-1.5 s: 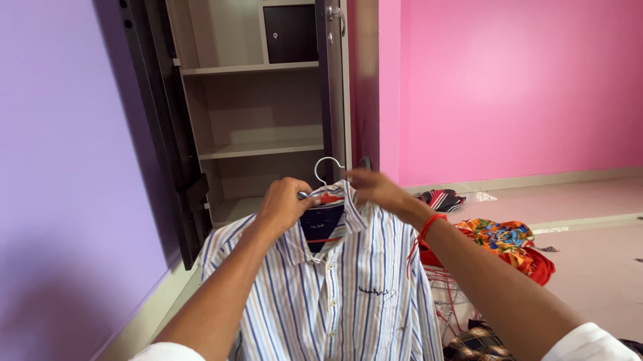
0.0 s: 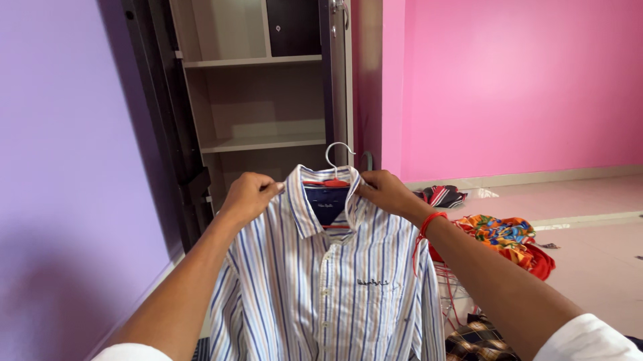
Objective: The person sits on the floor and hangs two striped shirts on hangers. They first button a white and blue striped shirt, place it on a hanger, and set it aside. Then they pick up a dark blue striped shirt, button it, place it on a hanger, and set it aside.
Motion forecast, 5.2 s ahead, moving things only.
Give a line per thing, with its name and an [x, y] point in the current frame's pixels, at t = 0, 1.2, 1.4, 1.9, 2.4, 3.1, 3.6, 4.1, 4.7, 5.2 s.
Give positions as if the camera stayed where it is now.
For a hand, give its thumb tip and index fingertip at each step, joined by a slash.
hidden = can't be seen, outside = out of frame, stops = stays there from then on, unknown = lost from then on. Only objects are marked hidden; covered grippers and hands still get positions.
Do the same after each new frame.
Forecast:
white and blue striped shirt on a red hanger: [328, 271] [336, 318] [334, 335] [341, 346] outside [348, 360] outside outside stops
left hand: [280, 186]/[275, 196] [280, 251]/[275, 254] [285, 277]/[280, 279] [298, 295]/[295, 297] [330, 314]/[329, 314] [339, 317]/[335, 315] [336, 321]/[336, 321] stops
right hand: [357, 188]/[358, 193] [362, 239]/[360, 237] [360, 268]/[356, 265] [357, 284]/[357, 281] [359, 290]/[366, 294] [344, 315]/[353, 318] [344, 322]/[344, 326] stops

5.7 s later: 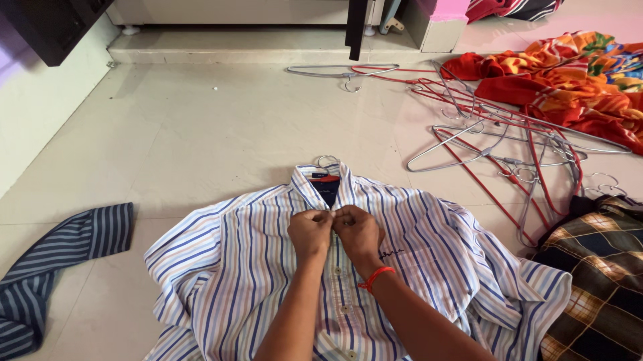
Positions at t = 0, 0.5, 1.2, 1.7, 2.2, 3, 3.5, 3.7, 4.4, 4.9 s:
white and blue striped shirt on a red hanger: [339, 275] [337, 276] [335, 277] [334, 272] [334, 272] [323, 270] hidden hidden hidden hidden
left hand: [331, 212]/[327, 213] [324, 210]/[323, 215] [328, 216]/[327, 219] [303, 186]/[276, 168] [307, 192]/[293, 198] outside/[194, 16] unknown
right hand: [333, 222]/[334, 217] [333, 219]/[335, 215] [341, 208]/[339, 215] [352, 220]/[352, 230] [337, 227]/[348, 233] outside unknown

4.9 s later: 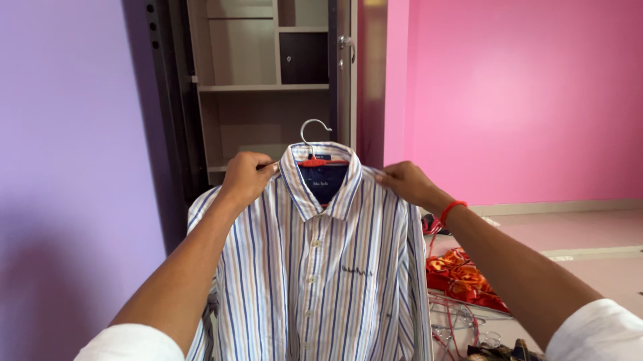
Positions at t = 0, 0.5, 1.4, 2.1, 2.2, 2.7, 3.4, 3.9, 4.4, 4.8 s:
white and blue striped shirt on a red hanger: [313, 266] [361, 251] [324, 252] [321, 242] [323, 241] [342, 235] [411, 219] [628, 206] outside outside
left hand: [278, 166]/[276, 166] [247, 175]/[247, 178] [204, 168]/[202, 176] [205, 161]/[205, 171] [207, 162]/[207, 172] [239, 161]/[242, 165] [308, 128]/[315, 135] [487, 131]/[476, 154] [591, 163]/[595, 179] [547, 215]/[554, 224]
right hand: [379, 177]/[384, 191] [412, 129]/[414, 132] [409, 174]/[398, 171] [408, 173]/[400, 171] [409, 172]/[402, 168] [427, 159]/[426, 160] [522, 108]/[520, 117] outside outside outside

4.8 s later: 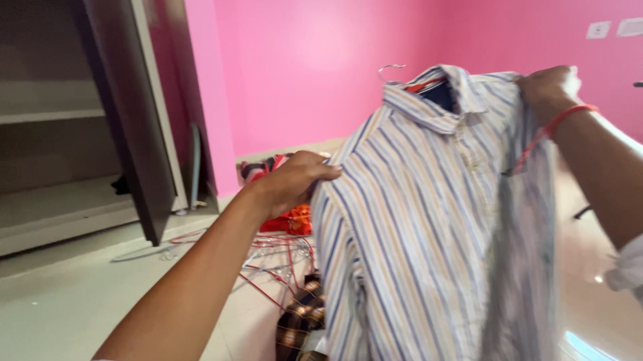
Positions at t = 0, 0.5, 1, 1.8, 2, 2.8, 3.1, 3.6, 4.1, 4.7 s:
white and blue striped shirt on a red hanger: [447, 226] [347, 256] [336, 291] [335, 281] [329, 270] [330, 285] outside stops
left hand: [339, 171]/[347, 179] [305, 228]/[309, 232] [307, 294]/[301, 301] [307, 294]/[293, 284] [304, 281]/[290, 271] [300, 294]/[283, 281] [279, 293]/[260, 279] [182, 315]/[155, 301] outside outside
right hand: [515, 78]/[531, 80] [454, 163]/[453, 158] [425, 233]/[436, 234] [401, 246]/[404, 238] [388, 240]/[396, 226] [358, 264]/[367, 252] [351, 257]/[362, 246] [292, 254]/[301, 246] [169, 291]/[185, 273] outside

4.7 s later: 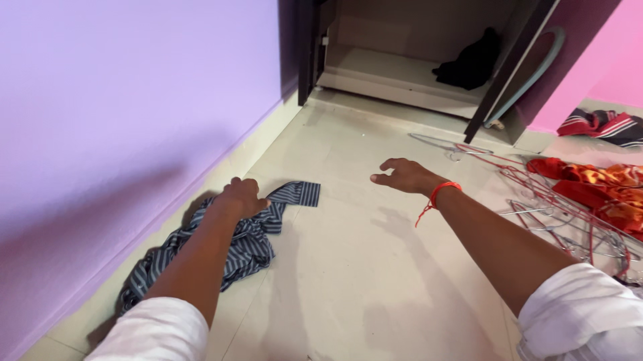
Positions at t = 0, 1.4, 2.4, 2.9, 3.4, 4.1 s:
dark blue striped shirt: [226, 251] [353, 235] [557, 217] [579, 234] outside outside
left hand: [267, 203]/[253, 194] [390, 128]/[389, 130] [427, 58]/[420, 64] [510, 48]/[502, 56] [621, 73]/[596, 86] [580, 116]/[549, 117]
right hand: [373, 178]/[384, 170] [375, 175]/[383, 166] outside [616, 126]/[620, 121] [561, 163]/[550, 165] [601, 111]/[583, 115]

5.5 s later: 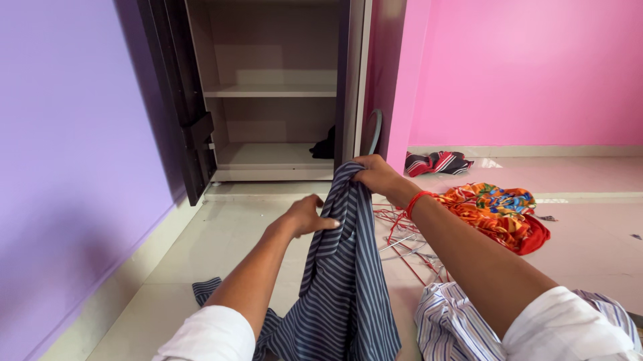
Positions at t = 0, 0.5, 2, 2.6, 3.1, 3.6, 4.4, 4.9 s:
dark blue striped shirt: [342, 281] [341, 270] [346, 266] [334, 285] [343, 273] [344, 266] [343, 261] [335, 269]
left hand: [334, 225]/[317, 207] [317, 151]/[318, 146] [331, 222]/[322, 216] [344, 183]/[338, 181] [348, 218]/[329, 202] [325, 186]/[322, 180] [293, 208]/[292, 202] [286, 177]/[274, 194]
right hand: [355, 178]/[344, 176] [357, 193]/[359, 186] [368, 169]/[359, 160] [351, 204]/[344, 188] [364, 180]/[355, 172] [374, 180]/[384, 146] [372, 158]/[366, 164] [367, 177]/[381, 184]

